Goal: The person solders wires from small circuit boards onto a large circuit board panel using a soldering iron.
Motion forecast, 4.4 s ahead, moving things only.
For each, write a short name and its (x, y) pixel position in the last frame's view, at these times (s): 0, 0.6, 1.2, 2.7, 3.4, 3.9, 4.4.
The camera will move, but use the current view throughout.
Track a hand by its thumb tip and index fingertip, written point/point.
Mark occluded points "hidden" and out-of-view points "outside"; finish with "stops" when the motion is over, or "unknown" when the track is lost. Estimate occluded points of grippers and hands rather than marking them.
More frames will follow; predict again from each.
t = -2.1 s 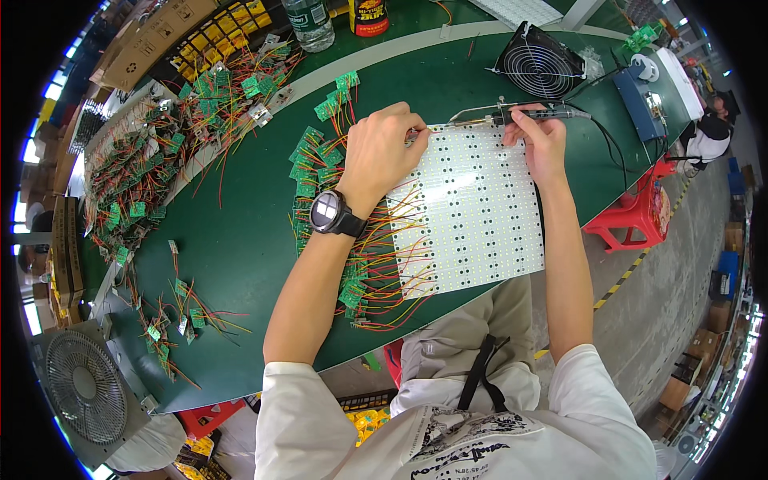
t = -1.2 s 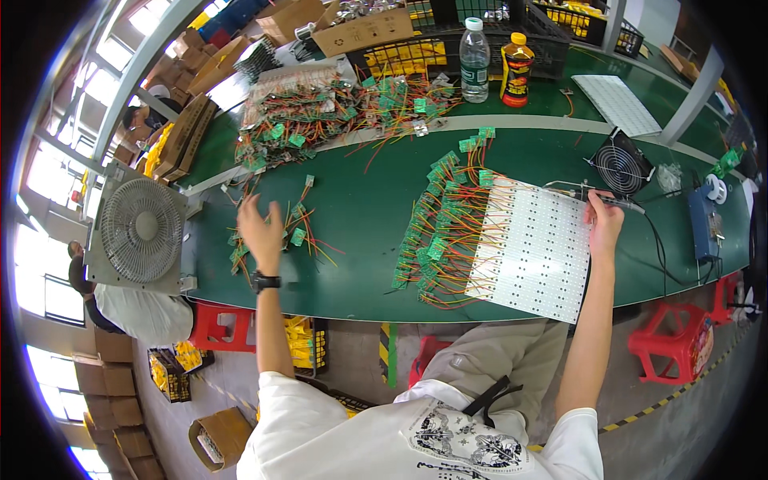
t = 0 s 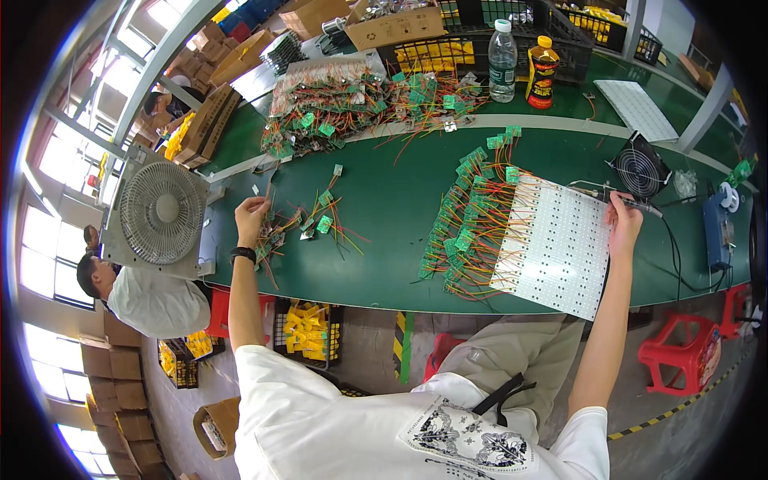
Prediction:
loose bunch of small wired circuit boards: (294, 226) (294, 226) (294, 226) (303, 220) (363, 197) (356, 199) (356, 199)
small green circuit board with wires: hidden hidden hidden hidden hidden (378, 177) (358, 170)
left hand: (266, 202)/(264, 198) (235, 190)/(241, 190) (237, 177)/(237, 161) (279, 230)/(272, 218) (343, 168)/(343, 155) (366, 166)/(367, 159) (365, 175)/(365, 167)

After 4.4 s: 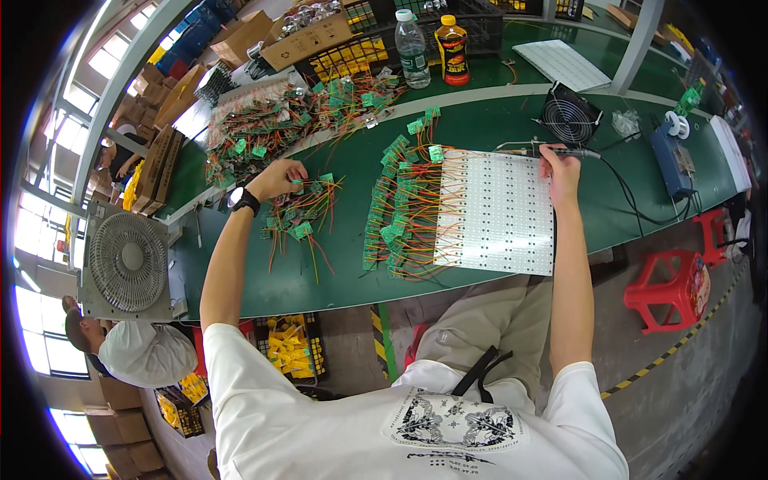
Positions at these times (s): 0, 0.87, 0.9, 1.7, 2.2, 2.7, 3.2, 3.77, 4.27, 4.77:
small green circuit board with wires: (296, 184) (435, 140) (444, 153) (468, 165) (466, 164) (467, 165) (473, 165) (472, 165) (470, 163) (468, 158)
left hand: (303, 186)/(302, 179) (440, 138)/(446, 136) (450, 138)/(456, 134) (472, 164)/(471, 162) (470, 162)/(469, 160) (470, 164)/(469, 161) (484, 163)/(483, 160) (480, 167)/(478, 163) (476, 161)/(473, 161) unknown

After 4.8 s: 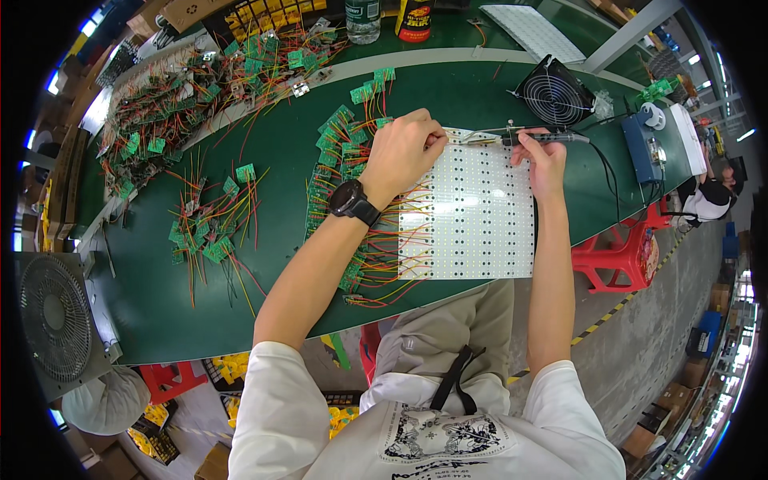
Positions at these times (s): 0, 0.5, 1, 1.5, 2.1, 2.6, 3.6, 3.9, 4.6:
small green circuit board with wires: (431, 133) (430, 126) (384, 147) (384, 147) (384, 147) (384, 147) hidden hidden hidden
small green circuit board with wires: (246, 173) (246, 173) (239, 173) (229, 173) (180, 204) (198, 210) (425, 150) (445, 150) (444, 142)

